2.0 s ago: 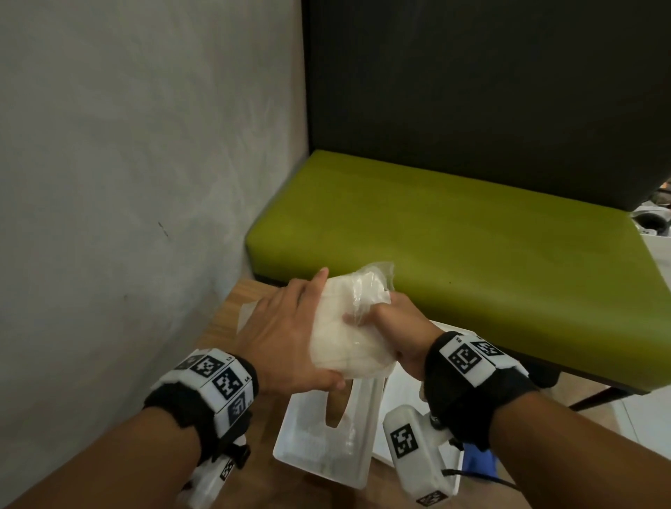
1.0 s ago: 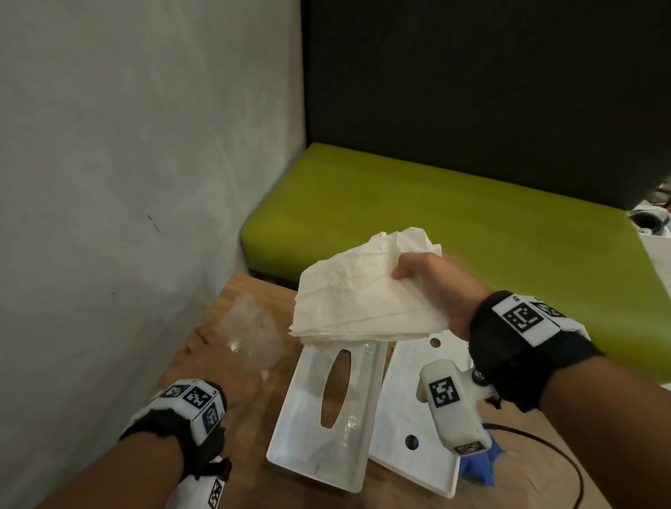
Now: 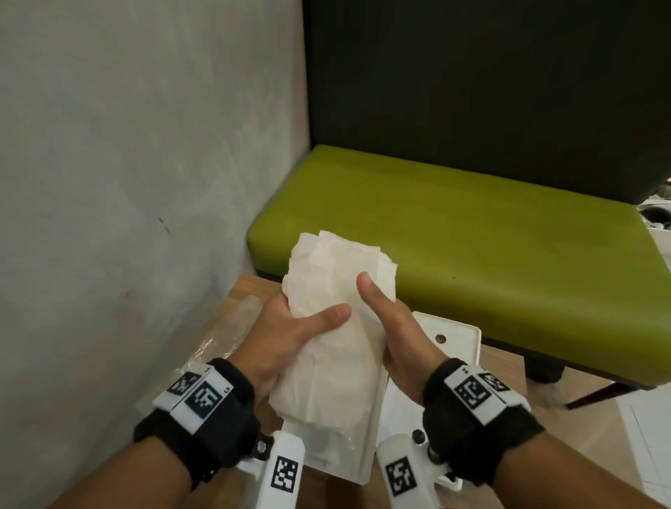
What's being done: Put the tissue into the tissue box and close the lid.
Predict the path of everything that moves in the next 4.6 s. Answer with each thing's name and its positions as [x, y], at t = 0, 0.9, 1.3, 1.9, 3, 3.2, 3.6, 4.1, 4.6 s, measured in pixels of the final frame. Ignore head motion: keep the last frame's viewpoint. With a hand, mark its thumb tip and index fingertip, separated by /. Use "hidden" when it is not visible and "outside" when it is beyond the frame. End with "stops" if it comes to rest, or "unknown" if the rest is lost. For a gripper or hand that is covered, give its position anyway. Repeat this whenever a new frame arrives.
stack of white tissues: [335, 331] [326, 365] [318, 342] [329, 299] [340, 371] [339, 382] [347, 379] [349, 361] [345, 375]
left hand: [349, 309]/[338, 282] [342, 360]/[346, 311] [333, 342]/[331, 296] [244, 260]/[294, 268] [339, 364]/[335, 359] [336, 372]/[335, 373] [351, 367]/[338, 363] [346, 361]/[336, 335] [337, 350]/[331, 323]
right hand: [359, 276]/[337, 276] [329, 287]/[345, 246] [332, 305]/[332, 291] [368, 267]/[367, 261] [364, 309]/[385, 296] [353, 349]/[382, 317] [361, 348]/[386, 311] [371, 343]/[387, 310] [360, 365]/[363, 348]

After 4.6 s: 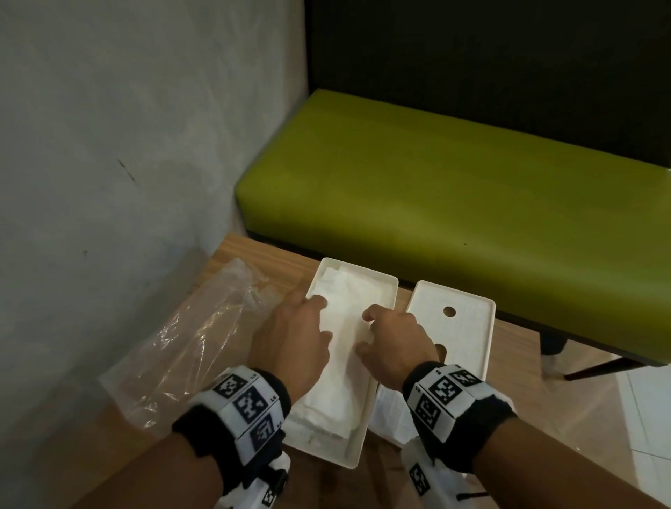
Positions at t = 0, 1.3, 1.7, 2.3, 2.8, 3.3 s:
stack of white tissues: [342, 352] [329, 359] [329, 359] hidden hidden hidden
white plastic tissue box: [341, 365] [332, 369] [325, 375] hidden hidden hidden
white tissue box lid with holes: [446, 352] [432, 370] [400, 293] hidden hidden hidden
left hand: [333, 323]/[327, 291] [282, 345]/[294, 355] [301, 297]/[314, 316] unknown
right hand: [359, 340]/[362, 320] [396, 332]/[440, 324] [377, 269]/[384, 253] unknown

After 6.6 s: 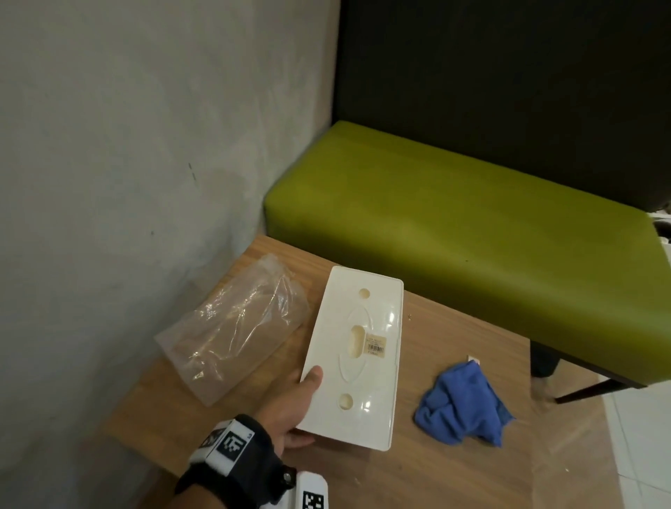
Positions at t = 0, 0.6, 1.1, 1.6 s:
white plastic tissue box: hidden [350, 318] [387, 279] [346, 362]
white tissue box lid with holes: hidden [377, 325] [401, 295] hidden

